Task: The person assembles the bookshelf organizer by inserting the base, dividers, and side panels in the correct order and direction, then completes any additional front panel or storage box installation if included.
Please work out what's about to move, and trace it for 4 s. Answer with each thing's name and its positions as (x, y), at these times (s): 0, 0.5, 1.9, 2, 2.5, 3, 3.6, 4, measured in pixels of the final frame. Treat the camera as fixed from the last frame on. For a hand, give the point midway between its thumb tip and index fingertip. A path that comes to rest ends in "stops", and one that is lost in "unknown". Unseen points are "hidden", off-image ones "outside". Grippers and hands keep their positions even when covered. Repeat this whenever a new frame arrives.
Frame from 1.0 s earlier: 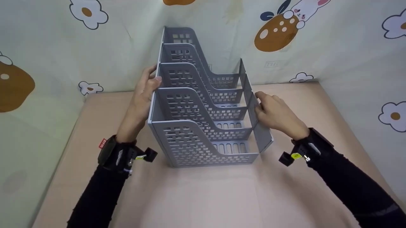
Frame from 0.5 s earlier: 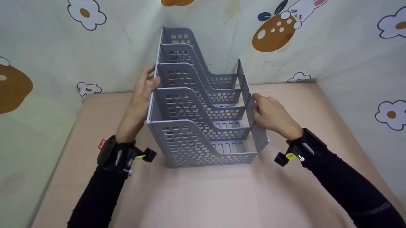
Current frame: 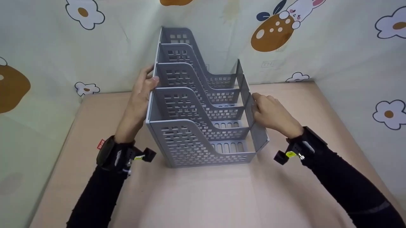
gray perforated file organizer: (198, 108) (198, 108) (198, 107) (198, 108) (198, 107) (202, 109) (205, 113) (204, 108)
narrow gray front panel: (250, 108) (249, 108) (246, 113) (246, 113) (251, 124) (253, 126) (251, 142) (240, 150)
left hand: (155, 73) (156, 73) (157, 74) (157, 74) (158, 70) (156, 122) (174, 142) (170, 133)
right hand: (251, 107) (249, 105) (240, 107) (240, 106) (247, 110) (247, 116) (260, 101) (261, 107)

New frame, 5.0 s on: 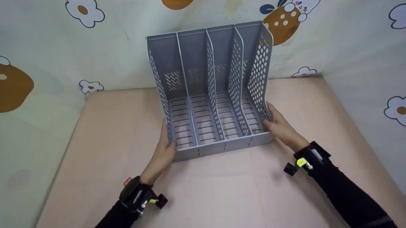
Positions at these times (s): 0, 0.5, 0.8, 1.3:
gray perforated file organizer: (213, 94) (219, 92) (219, 87) (219, 86)
narrow gray front panel: (224, 146) (221, 145) (221, 138) (221, 138)
left hand: (168, 129) (168, 121) (169, 114) (169, 114)

